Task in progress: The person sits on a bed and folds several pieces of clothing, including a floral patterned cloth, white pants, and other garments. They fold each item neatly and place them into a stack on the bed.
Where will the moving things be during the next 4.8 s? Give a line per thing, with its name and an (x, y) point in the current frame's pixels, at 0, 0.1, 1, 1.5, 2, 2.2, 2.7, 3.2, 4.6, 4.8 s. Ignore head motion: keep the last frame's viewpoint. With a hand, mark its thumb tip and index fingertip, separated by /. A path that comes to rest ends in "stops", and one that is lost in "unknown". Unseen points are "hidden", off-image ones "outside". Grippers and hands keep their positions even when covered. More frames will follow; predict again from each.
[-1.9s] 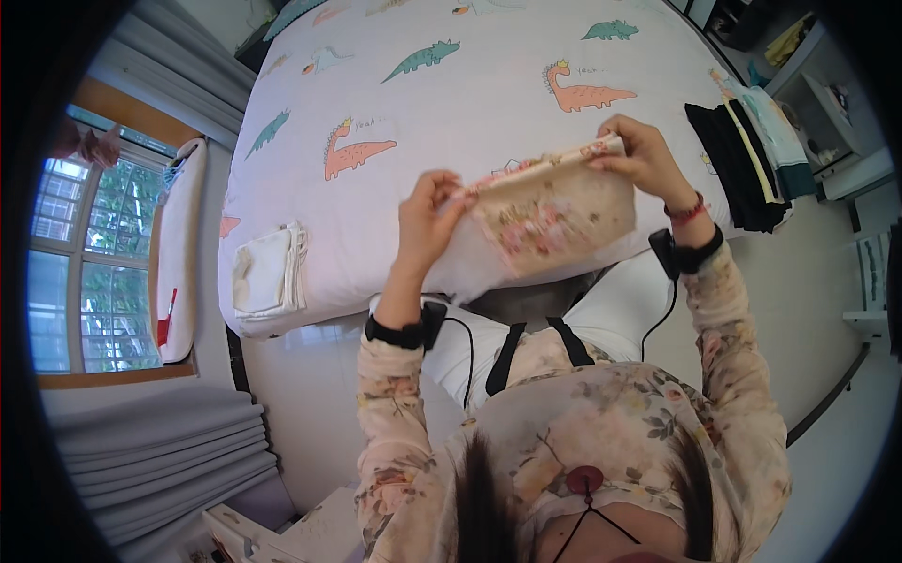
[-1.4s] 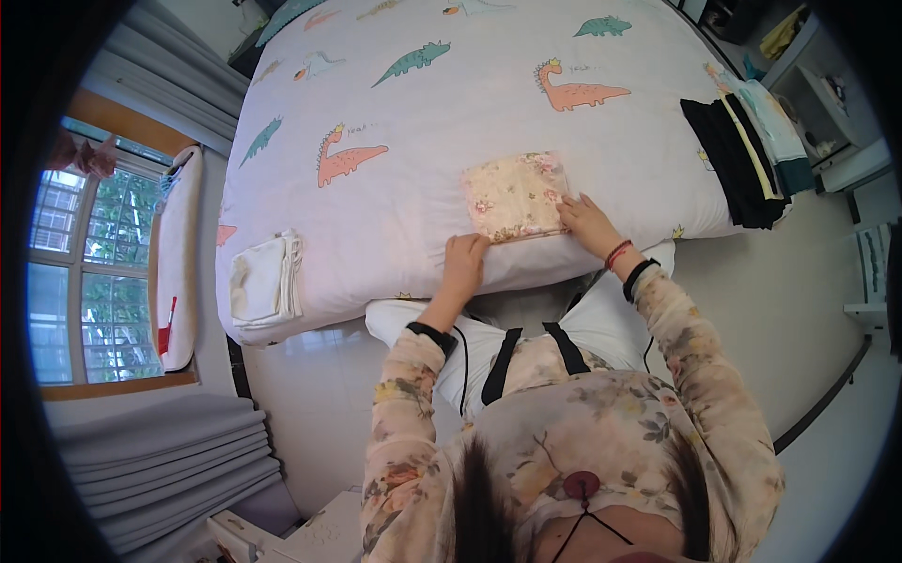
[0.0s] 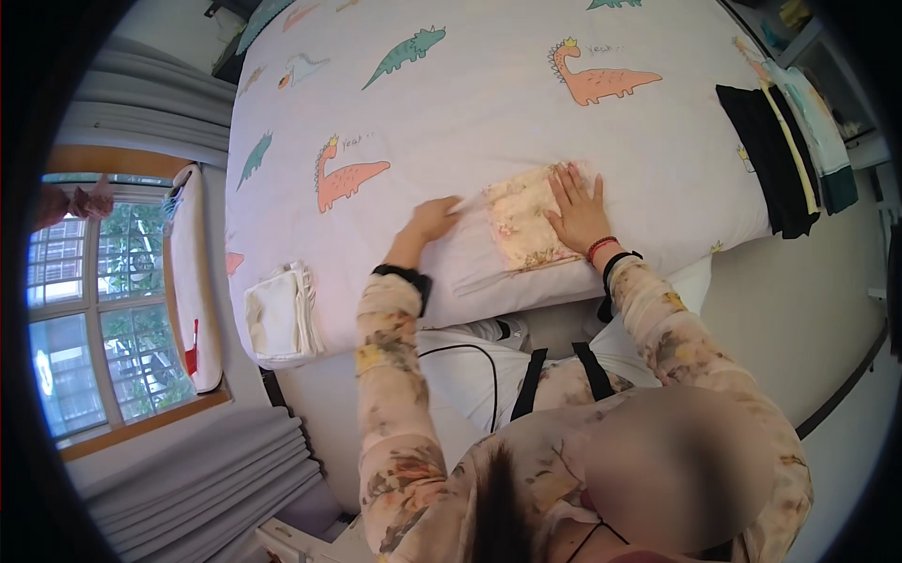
folded floral cloth in a clear bag: (536, 218) (536, 218) (536, 218) (536, 218) (536, 218) (536, 218) (536, 218) (536, 218) hidden (852, 130)
left hand: (454, 218)/(453, 203) (403, 242)/(398, 231) (475, 251)/(464, 218) (551, 225)/(539, 195) (550, 223)/(538, 193) (562, 217)/(552, 186) (596, 217)/(589, 183) (602, 269)/(605, 229) (527, 309)/(514, 282) (526, 309)/(513, 283)

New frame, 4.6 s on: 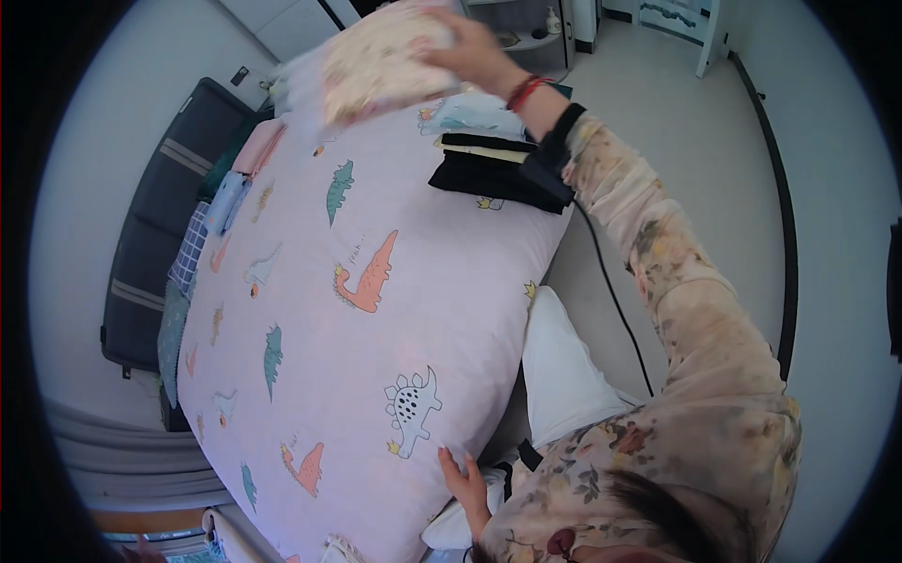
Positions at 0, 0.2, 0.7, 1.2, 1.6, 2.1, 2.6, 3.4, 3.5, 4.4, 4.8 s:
folded floral cloth in a clear bag: (383, 66) (474, 81) (497, 105) stops
left hand: (463, 464)/(441, 457) (465, 463)/(443, 457) (469, 461)/(448, 454) (469, 459)/(450, 454) (461, 459)/(439, 456) (440, 436)/(410, 439) (441, 453)/(425, 444) (397, 499)/(388, 526) (391, 511)/(385, 537) (385, 525)/(372, 535) (388, 528)/(375, 536)
right hand: (399, 74)/(402, 32) (498, 95)/(506, 72) (525, 115)/(532, 88) (508, 103)/(516, 80) (418, 193)/(404, 176) (454, 401)/(428, 389) (428, 407)/(405, 400) (445, 353)/(427, 337) (446, 353)/(427, 336) (460, 364)/(437, 345) (458, 364)/(437, 345)

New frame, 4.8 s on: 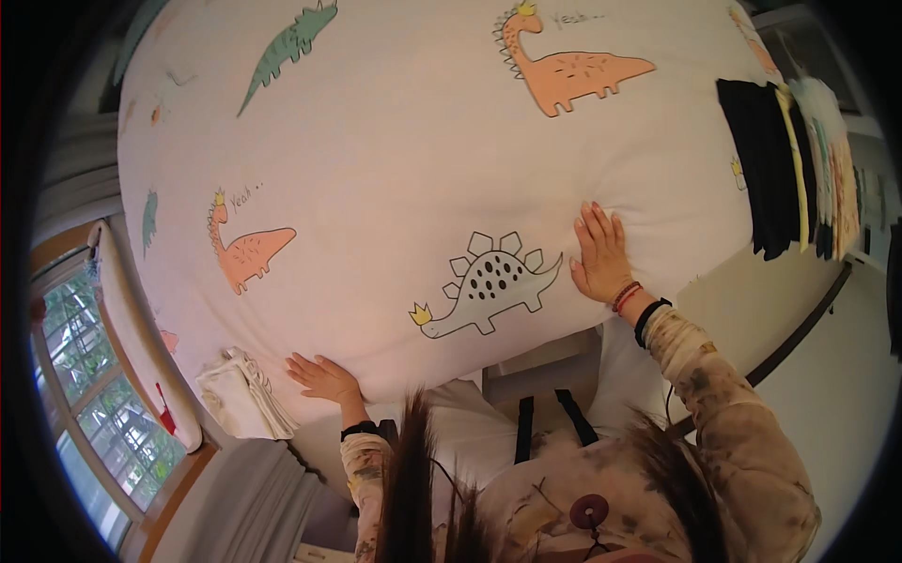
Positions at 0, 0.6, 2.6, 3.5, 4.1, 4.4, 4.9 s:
left hand: (317, 356)/(293, 356) (343, 404)/(343, 403) (356, 359)/(362, 344) (347, 367)/(358, 343) (331, 376)/(341, 366) (317, 365)/(318, 351) (279, 417)/(288, 407)
right hand: (574, 259)/(576, 221) (635, 255)/(645, 221) (679, 229)/(657, 223) (706, 229)/(702, 230) (401, 390)/(348, 368) (408, 381)/(349, 357) (403, 383)/(346, 357)

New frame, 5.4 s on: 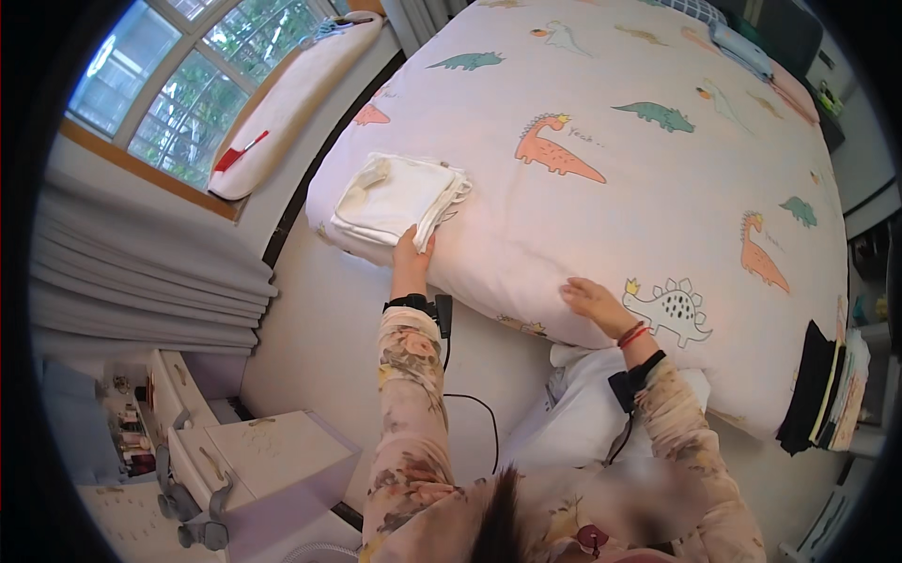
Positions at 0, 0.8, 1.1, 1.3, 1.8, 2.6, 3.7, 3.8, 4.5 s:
small folded white garment: (393, 197) (626, 310) (635, 310) (627, 308) (648, 305) (702, 301) (707, 304) stops
left hand: (412, 225)/(415, 224) (669, 332)/(671, 332) (651, 373)/(648, 371) (554, 294)/(523, 282) (598, 279)/(592, 256) (641, 268)/(618, 248) (637, 297)/(617, 288) (640, 299)/(619, 292) (644, 285)/(632, 277)
right hand: (567, 297)/(568, 281) (691, 315)/(678, 315) (673, 312)/(671, 303) (659, 299)/(661, 282) (678, 295)/(673, 281) (720, 329)/(723, 329) (722, 354)/(725, 364) (723, 356)/(724, 368) (722, 350)/(726, 354)

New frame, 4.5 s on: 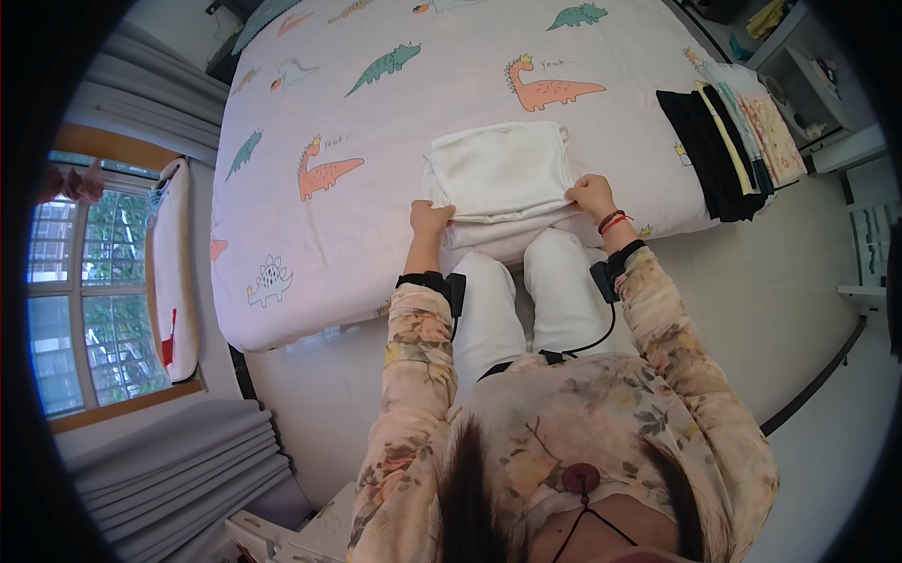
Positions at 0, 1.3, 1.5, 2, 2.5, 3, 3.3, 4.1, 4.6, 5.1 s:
small folded white garment: (500, 170) (491, 183) (501, 179) (498, 186) (504, 185) (501, 184) (525, 150) (518, 144) (471, 124) (349, 239)
large folded white garment: hidden hidden hidden hidden hidden hidden hidden hidden (562, 155) (536, 159)
left hand: (448, 206)/(436, 208) (451, 221)/(436, 226) (449, 209)/(425, 215) (443, 196)/(432, 204) (452, 188)/(449, 185) (452, 181)/(451, 178) (472, 144)/(469, 143) (556, 186)/(564, 143) (439, 123)/(455, 116) (313, 261)/(322, 250)
right hand: (566, 192)/(572, 192) (557, 190)/(564, 182) (551, 183)/(564, 173) (547, 170)/(555, 173) (540, 173)/(541, 167) (548, 166)/(545, 162) (575, 139)/(576, 132) (573, 163)/(583, 157) (618, 181)/(617, 179) (623, 185)/(620, 190)

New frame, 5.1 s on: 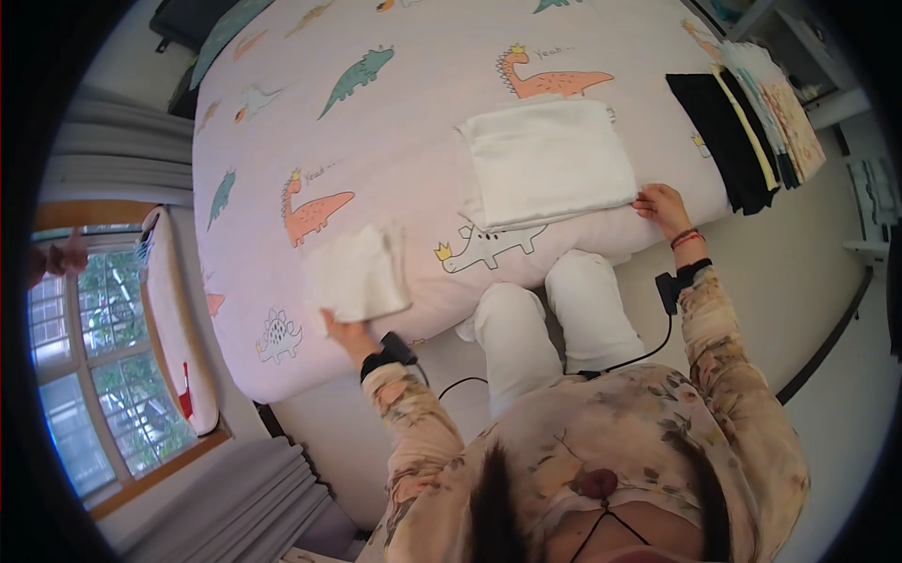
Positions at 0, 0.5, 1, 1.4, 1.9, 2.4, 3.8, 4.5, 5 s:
small folded white garment: (358, 274) (336, 314) stops
large folded white garment: (550, 163) (546, 164) (547, 163) (569, 182) (571, 183) (600, 206) (411, 231) (416, 224) (416, 224)
folded white drawstring pants: hidden hidden hidden (554, 117) (554, 117) (554, 117) (554, 117) (590, 183) (608, 193)
left hand: (323, 303)/(331, 288) (306, 336)/(307, 353) (488, 188)/(471, 182) (512, 208)/(496, 200) (520, 215)/(494, 199) (543, 241)/(519, 237) (367, 275)/(351, 274) (537, 257)/(531, 239) (542, 203)/(505, 188)
right hand: (647, 186)/(643, 191) (624, 186)/(633, 194) (626, 188)/(635, 193) (643, 210)/(652, 213) (627, 193)/(630, 183) (659, 226)/(650, 212) (494, 190)/(500, 171) (624, 185)/(628, 177) (628, 170)/(639, 166)

